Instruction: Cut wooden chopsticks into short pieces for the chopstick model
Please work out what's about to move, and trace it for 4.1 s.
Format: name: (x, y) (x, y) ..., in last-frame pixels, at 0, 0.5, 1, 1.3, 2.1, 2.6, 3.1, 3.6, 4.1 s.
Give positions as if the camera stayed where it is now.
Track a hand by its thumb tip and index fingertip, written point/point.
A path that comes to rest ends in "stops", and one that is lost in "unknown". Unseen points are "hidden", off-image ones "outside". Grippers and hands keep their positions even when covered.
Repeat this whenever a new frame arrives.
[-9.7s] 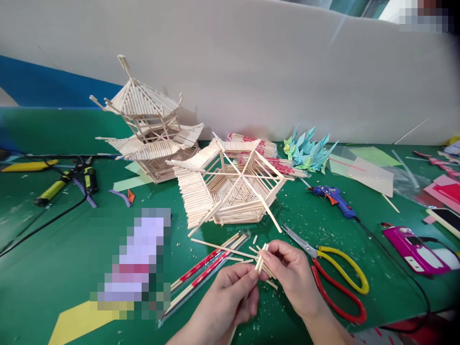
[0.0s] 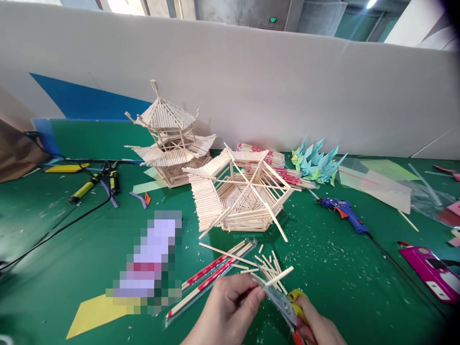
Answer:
scissors with red and yellow handles: hidden hidden hidden (314, 295) (315, 266) stops
long wooden chopstick: (255, 289) (252, 292) (226, 303) (219, 296) (238, 288) stops
short chopstick piece: hidden hidden hidden hidden hidden hidden (257, 266) (233, 265) (220, 262)
left hand: (270, 288)/(266, 318) (269, 290)/(265, 321) (259, 286)/(249, 314) (247, 279)/(249, 294) (251, 291)/(257, 291) (251, 288)/(256, 289) (240, 274)/(251, 278) (237, 279)/(240, 272) (225, 271)/(225, 265)

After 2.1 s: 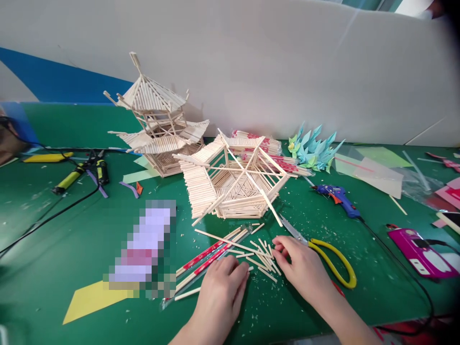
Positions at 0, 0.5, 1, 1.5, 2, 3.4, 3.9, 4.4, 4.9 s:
short chopstick piece: hidden hidden (251, 251) (226, 250) (213, 248) hidden hidden hidden hidden
left hand: (245, 274)/(251, 273) (246, 271)/(251, 272) (234, 259)/(245, 262) (230, 264)/(234, 257) (218, 257)/(219, 250) (234, 268)/(242, 265) (233, 270)/(238, 266) (228, 264)/(233, 263) (232, 276)/(235, 280)
right hand: (278, 251)/(273, 247) (275, 246)/(270, 250) (255, 243)/(254, 246) (231, 244)/(232, 249) (221, 237)/(221, 244) (286, 246)/(283, 243) (283, 243)/(276, 246) (272, 246)/(267, 247) (272, 244)/(263, 240)

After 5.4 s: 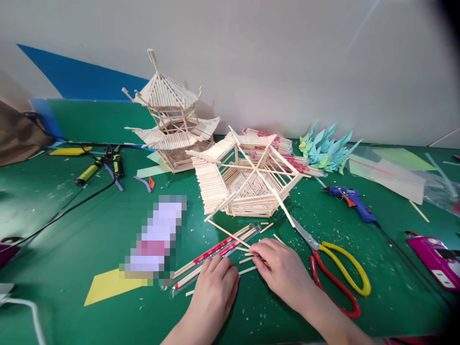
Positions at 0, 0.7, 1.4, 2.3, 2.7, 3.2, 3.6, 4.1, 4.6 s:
long wooden chopstick: (241, 272) (215, 266) (228, 262) (231, 270) stops
short chopstick piece: hidden hidden hidden hidden hidden (242, 252) (242, 252) (233, 254) (225, 249)
left hand: (235, 273)/(238, 280) (211, 274)/(215, 274) (227, 264)/(229, 273) (226, 270)/(229, 277) (229, 271)/(234, 274) (232, 271)/(236, 276) (235, 268)/(236, 253) (231, 257)/(239, 256) (225, 253)/(229, 252)
right hand: (258, 256)/(250, 258) (250, 261)/(243, 263) (270, 239)/(265, 241) (249, 234)/(243, 216) (251, 232)/(244, 218) (254, 233)/(244, 222) (258, 255)/(240, 244) (252, 269)/(233, 262) (234, 246)/(226, 252)

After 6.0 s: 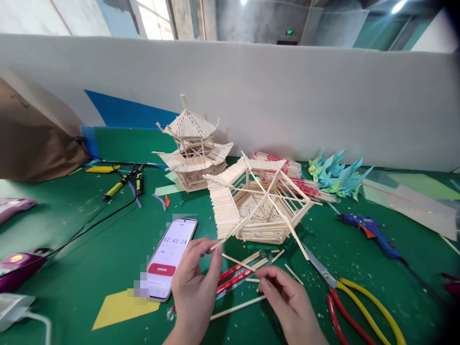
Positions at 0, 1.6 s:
right hand: (262, 280)/(255, 278) (348, 271)/(344, 266)

